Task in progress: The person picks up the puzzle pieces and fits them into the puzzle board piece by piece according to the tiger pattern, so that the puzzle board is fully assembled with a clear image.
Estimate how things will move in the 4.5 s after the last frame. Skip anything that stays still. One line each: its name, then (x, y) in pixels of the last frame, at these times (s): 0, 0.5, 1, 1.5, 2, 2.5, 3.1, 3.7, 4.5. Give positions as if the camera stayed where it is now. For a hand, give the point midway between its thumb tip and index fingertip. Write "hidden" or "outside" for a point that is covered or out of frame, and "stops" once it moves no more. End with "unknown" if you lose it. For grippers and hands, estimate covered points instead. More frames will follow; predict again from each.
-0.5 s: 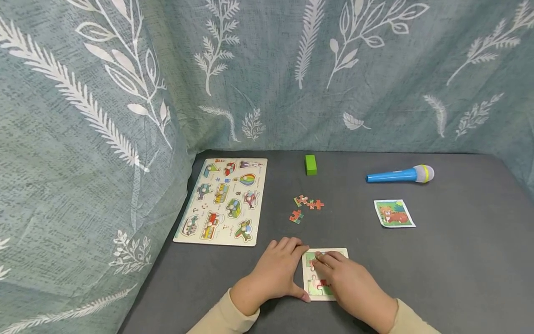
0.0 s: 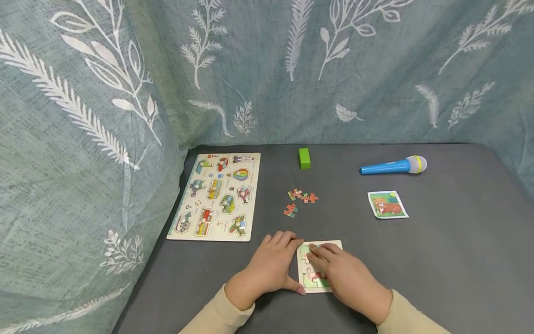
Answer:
orange puzzle piece: (310, 198) (310, 198) (310, 198) (310, 198) (310, 198) (320, 200) (325, 261) (320, 264) (321, 265)
right hand: (302, 261) (302, 260) (301, 262) (303, 259) (304, 198) (309, 205) (309, 252) (309, 264) (309, 266)

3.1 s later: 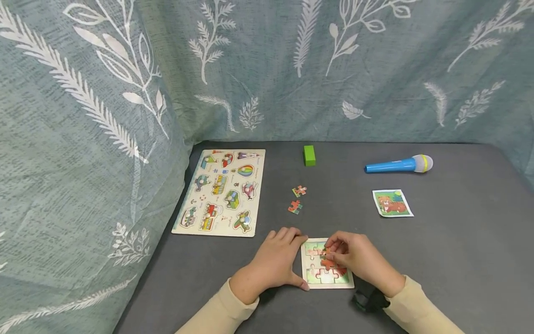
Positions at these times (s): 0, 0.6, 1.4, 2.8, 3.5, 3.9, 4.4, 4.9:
orange and teal puzzle piece: (295, 207) (295, 207) (295, 207) (314, 221) (338, 254) (343, 259) (339, 262) (338, 261)
right hand: (313, 250) (312, 262) (313, 264) (302, 220) (326, 246) (324, 256) (326, 270) (328, 268)

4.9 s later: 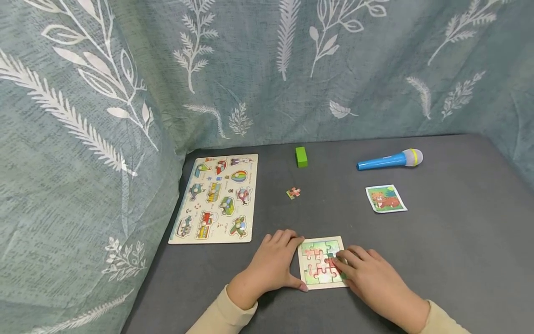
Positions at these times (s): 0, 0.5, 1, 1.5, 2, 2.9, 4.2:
orange and yellow-green puzzle piece: (294, 193) (294, 193) (294, 193) (295, 193) (308, 226) (312, 255) (312, 260)
right hand: (325, 268) (328, 267) (321, 256) (284, 197) (298, 224) (301, 260) (304, 264)

